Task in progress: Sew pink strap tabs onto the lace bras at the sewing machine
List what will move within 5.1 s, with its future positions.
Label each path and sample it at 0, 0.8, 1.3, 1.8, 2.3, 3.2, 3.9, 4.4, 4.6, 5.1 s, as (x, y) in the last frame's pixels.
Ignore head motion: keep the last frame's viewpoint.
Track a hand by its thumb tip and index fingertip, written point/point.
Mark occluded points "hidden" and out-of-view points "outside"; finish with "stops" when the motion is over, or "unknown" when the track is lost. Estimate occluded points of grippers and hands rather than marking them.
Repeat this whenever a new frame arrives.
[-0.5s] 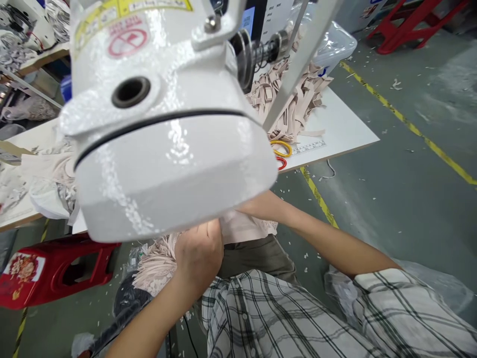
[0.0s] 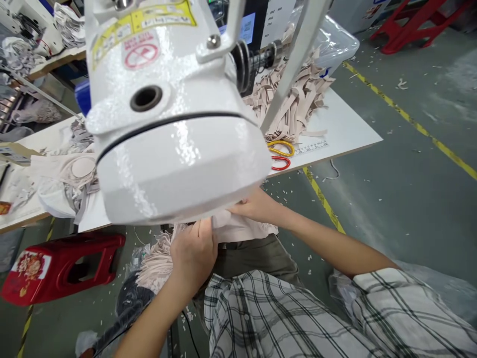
red and yellow scissors: (278, 154) (278, 154) (278, 154) (278, 154) (263, 153) (250, 247) (241, 250) (240, 248) (259, 243) (274, 166)
pink lace bra: (238, 228) (219, 283) (227, 245) (241, 247) (255, 241) (234, 248) (229, 250) (227, 249) (232, 249) (237, 253)
left hand: (209, 226)/(211, 214) (192, 253)/(196, 260) (206, 240)/(212, 249) (218, 244)/(224, 244) (229, 236)/(225, 246) (218, 240)/(225, 244) (212, 237)/(216, 243) (206, 234)/(211, 241) (202, 235)/(206, 234) (199, 236)/(204, 233)
right hand: (225, 203)/(212, 189) (207, 267)/(200, 254) (215, 248)/(211, 245) (221, 241)/(219, 235) (278, 157)/(271, 149) (258, 264)/(250, 246) (249, 267)/(241, 245) (250, 254)/(239, 241) (265, 244)/(256, 232) (262, 180)/(259, 172)

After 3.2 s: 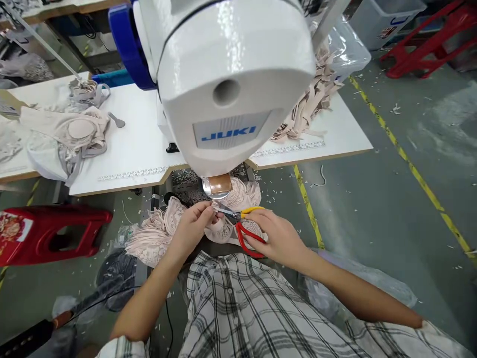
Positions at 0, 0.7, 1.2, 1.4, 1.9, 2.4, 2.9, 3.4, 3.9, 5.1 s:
red and yellow scissors: (241, 221) (234, 222) (233, 220) (251, 218) (275, 150) (280, 143) stops
pink lace bra: (228, 217) (223, 218) (222, 217) (226, 218) (229, 223) (248, 223) (238, 195) (236, 193) (237, 194) (228, 194)
left hand: (215, 207)/(220, 213) (209, 204)/(212, 212) (204, 202)/(207, 210) (199, 203)/(203, 203) (196, 205)/(200, 204) (232, 200)/(231, 218) (218, 191)/(218, 183) (215, 188)/(215, 181) (216, 189)/(216, 182) (200, 190)/(202, 185)
right hand: (247, 235)/(242, 219) (238, 237)/(234, 217) (240, 227)/(232, 215) (255, 220)/(248, 210) (262, 161)/(261, 155) (240, 185)/(234, 188) (223, 160)/(224, 158) (222, 156)/(220, 155) unknown

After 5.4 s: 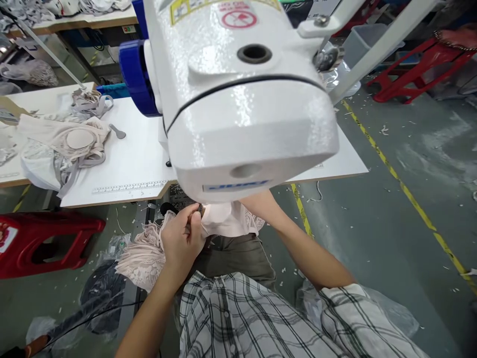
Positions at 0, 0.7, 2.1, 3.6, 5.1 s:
pink lace bra: (227, 219) (229, 238) (252, 241) (245, 247) (236, 236)
pink strap tab: hidden hidden (252, 130) (245, 229) hidden
left hand: (195, 214)/(197, 207) (218, 243)/(213, 250) (249, 251)/(236, 261) (234, 244)/(224, 255) (223, 216)/(227, 208)
right hand: (226, 188)/(227, 186) (236, 226)/(234, 225) (248, 132)/(250, 134) (246, 239)/(237, 237) unknown

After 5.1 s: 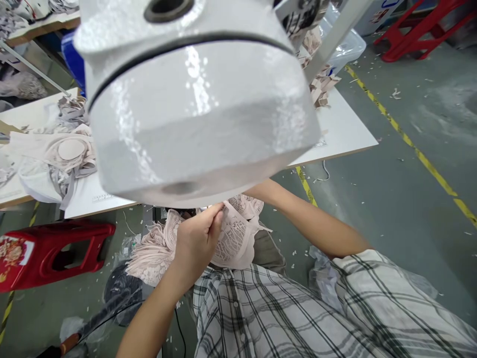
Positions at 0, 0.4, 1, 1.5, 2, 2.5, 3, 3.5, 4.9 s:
pink lace bra: (235, 234) (235, 236) (237, 234) (236, 220) (235, 222) (227, 223) (236, 220) (241, 218) (230, 219)
left hand: (219, 214)/(224, 205) (218, 208)/(223, 202) (218, 211)/(222, 204) (208, 216)/(213, 209) (203, 215)/(207, 208) (193, 213)/(188, 205) (225, 222)/(219, 201) (230, 218)/(225, 198) (198, 204)/(205, 201)

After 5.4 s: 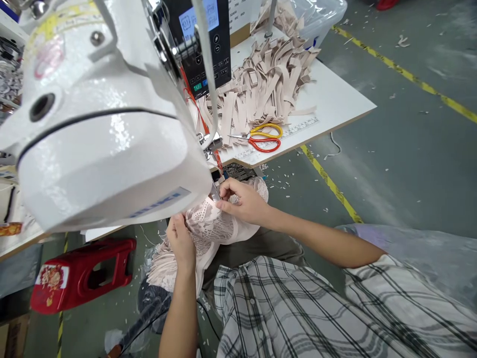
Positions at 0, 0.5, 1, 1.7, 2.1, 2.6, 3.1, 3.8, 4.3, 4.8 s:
pink lace bra: (220, 224) (220, 225) (241, 220) (227, 236) (233, 237) (233, 226) (235, 221) (231, 218) (228, 223) (228, 227)
left hand: (176, 212)/(191, 215) (182, 215)/(194, 223) (209, 234)/(220, 247) (160, 266)/(175, 281) (67, 243)/(67, 247) (204, 231)/(206, 240) (227, 233)/(224, 231) (227, 236)/(232, 237) (227, 240)/(231, 247) (230, 237)/(232, 228)
right hand: (216, 205)/(223, 198) (214, 215)/(222, 200) (250, 235)/(248, 239) (240, 245)/(243, 242) (269, 234)/(268, 238) (238, 231)/(237, 229) (239, 212)/(242, 215) (237, 239)/(236, 228) (254, 222)/(251, 221) (236, 235)/(231, 235)

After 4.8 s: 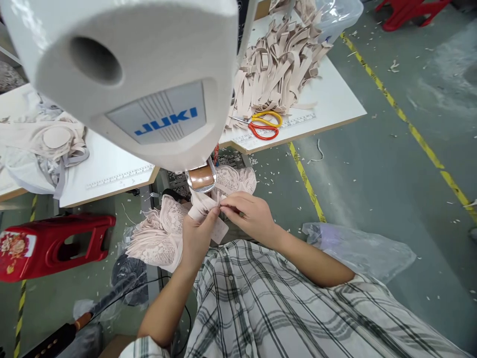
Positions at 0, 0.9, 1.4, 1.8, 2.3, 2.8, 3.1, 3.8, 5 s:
pink lace bra: (218, 199) (222, 197) (224, 195) (228, 192) (228, 197) (202, 211) (197, 191) stops
left hand: (219, 208)/(221, 201) (225, 212)/(225, 207) (226, 212)/(228, 210) (228, 210)/(228, 210) (229, 202)/(226, 199) (160, 248)/(157, 197) (202, 213)/(201, 189) (208, 204)/(205, 176) (210, 200)/(202, 176)
right hand: (225, 206)/(220, 208) (229, 213)/(231, 216) (236, 210)/(234, 205) (234, 210)/(230, 206) (233, 205)/(232, 208) (220, 204)/(215, 206) (210, 179)/(220, 179) (210, 170)/(207, 173) unknown

